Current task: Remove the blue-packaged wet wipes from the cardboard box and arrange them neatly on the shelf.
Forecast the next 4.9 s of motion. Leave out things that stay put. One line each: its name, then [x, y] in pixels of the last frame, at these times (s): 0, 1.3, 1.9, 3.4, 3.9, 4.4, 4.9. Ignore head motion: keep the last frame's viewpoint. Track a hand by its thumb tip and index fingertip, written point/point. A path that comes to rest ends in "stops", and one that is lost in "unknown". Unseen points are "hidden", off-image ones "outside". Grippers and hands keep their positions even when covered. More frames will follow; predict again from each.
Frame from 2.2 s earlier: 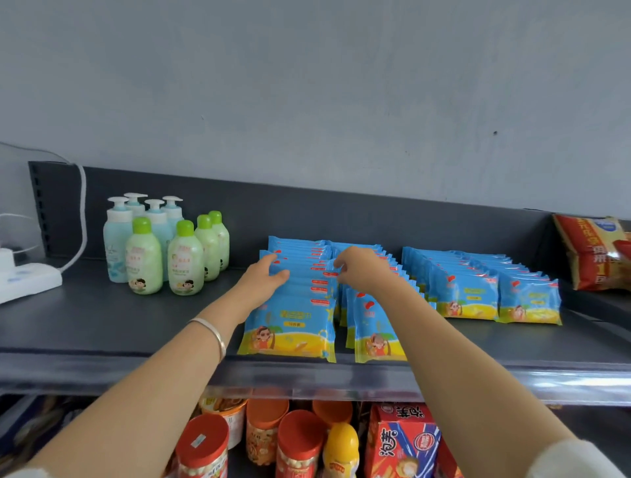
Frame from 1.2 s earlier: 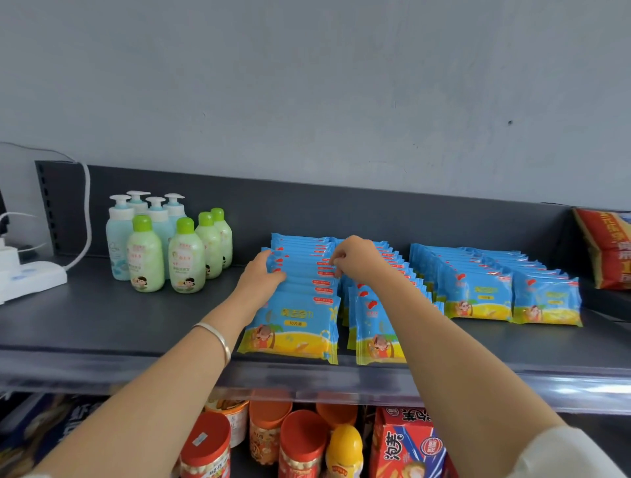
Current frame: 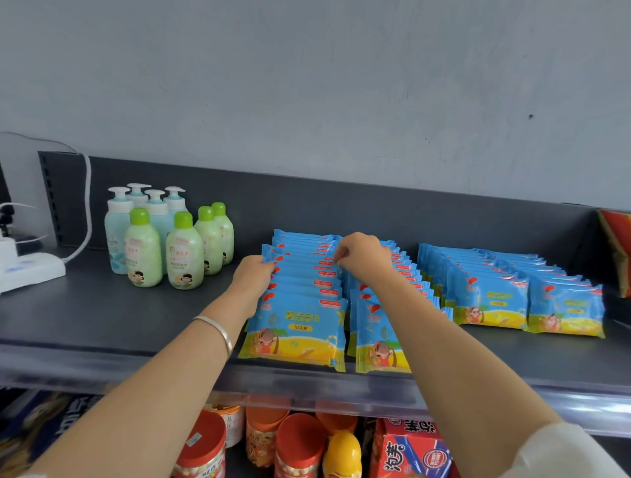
left hand: [269, 266]/[281, 271] [275, 245]/[275, 254] [268, 247]/[268, 252] [269, 227]/[280, 243] [277, 224]/[291, 245] [279, 225]/[291, 244] [284, 237]/[289, 236]
right hand: [343, 258]/[335, 260] [338, 253]/[339, 254] [328, 248]/[329, 248] [339, 235]/[335, 235] [332, 238]/[332, 240] [329, 236]/[330, 234] [326, 235]/[325, 235]

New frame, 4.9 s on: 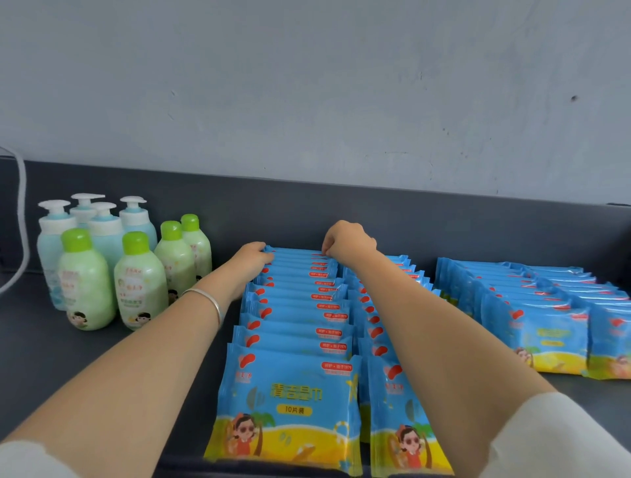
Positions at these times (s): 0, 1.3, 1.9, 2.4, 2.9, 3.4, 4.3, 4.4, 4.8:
left hand: [272, 256]/[278, 255] [253, 299]/[270, 306] [263, 279]/[268, 280] [260, 288]/[261, 290] [243, 285]/[248, 284] [235, 261]/[266, 294] [241, 297]/[246, 296] [240, 305]/[246, 306] [228, 307]/[250, 304]
right hand: [324, 250]/[323, 250] [323, 294]/[327, 293] [338, 293]/[333, 284] [336, 292]/[333, 283] [325, 294]/[324, 283] [323, 302]/[328, 299] [321, 288]/[324, 287] [318, 307]/[319, 302] [321, 310]/[327, 305]

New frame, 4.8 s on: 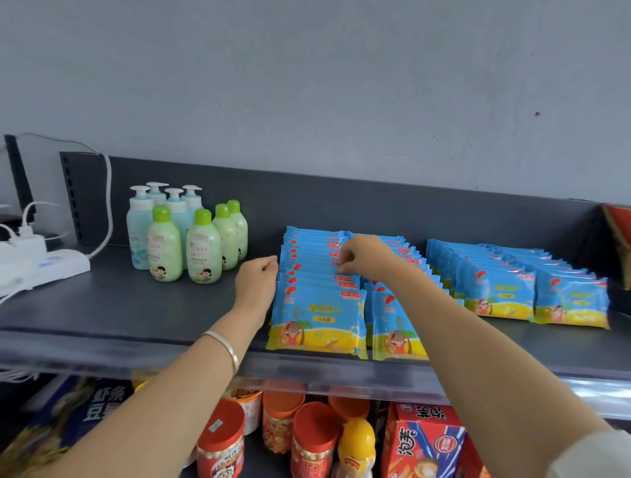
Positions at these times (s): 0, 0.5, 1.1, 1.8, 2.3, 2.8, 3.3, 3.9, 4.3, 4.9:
left hand: [273, 260]/[287, 260] [281, 262]/[297, 271] [290, 261]/[299, 260] [316, 276]/[296, 252] [363, 308]/[346, 270] [375, 329]/[363, 292] [404, 313]/[371, 266] [413, 308]/[378, 268] [415, 306]/[379, 269] [418, 314]/[398, 273]
right hand: [337, 267]/[341, 265] [340, 256]/[344, 259] [335, 299]/[331, 278] [401, 276]/[402, 266] [429, 294]/[455, 275] [417, 335]/[439, 287] [448, 289]/[439, 298] [437, 290]/[435, 294] [440, 285]/[443, 290] [455, 291]/[455, 306]

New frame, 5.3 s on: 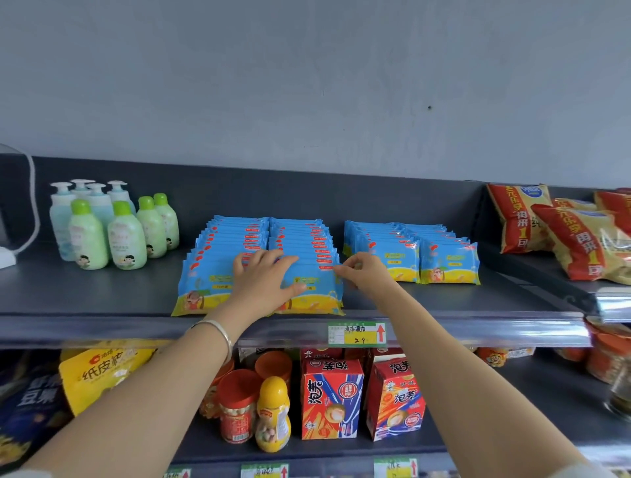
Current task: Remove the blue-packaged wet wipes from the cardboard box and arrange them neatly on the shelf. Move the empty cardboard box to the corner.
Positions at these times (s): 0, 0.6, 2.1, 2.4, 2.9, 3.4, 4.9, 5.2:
left hand: [305, 280]/[296, 252] [335, 270]/[340, 260] outside outside outside outside unknown
right hand: [333, 264]/[342, 270] [364, 274]/[365, 273] outside outside outside outside unknown

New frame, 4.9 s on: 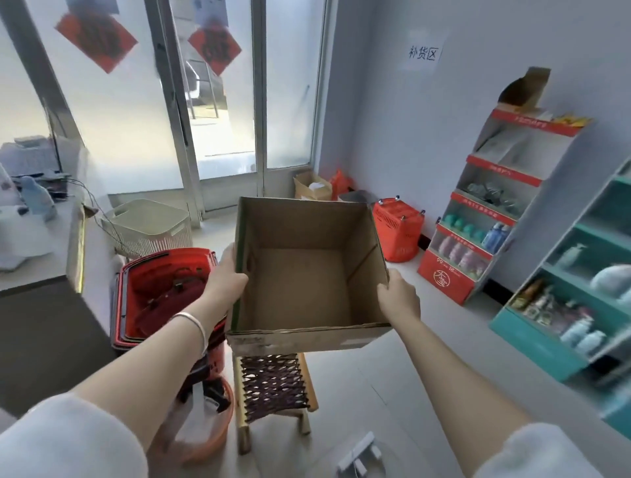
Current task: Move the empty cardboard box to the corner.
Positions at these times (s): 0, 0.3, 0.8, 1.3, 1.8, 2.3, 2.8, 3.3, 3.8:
open brown cardboard box: [308, 276] [331, 256] [367, 228] [402, 195] [420, 174] [405, 154] [414, 150] [406, 148] [414, 149]
left hand: [239, 278]/[243, 244] [280, 248]/[282, 225] [328, 211]/[331, 198] [367, 184]/[368, 172] [390, 165]/[391, 152] [377, 148]/[377, 136] [389, 146]/[387, 137] [384, 149]/[381, 140] [392, 148]/[392, 141]
right hand: [385, 283]/[387, 275] [395, 267]/[401, 259] [424, 239]/[430, 237] [451, 196]/[456, 192] [461, 176]/[465, 175] [440, 154]/[444, 151] [445, 147]/[447, 146] [431, 148]/[431, 147] [439, 148]/[439, 148]

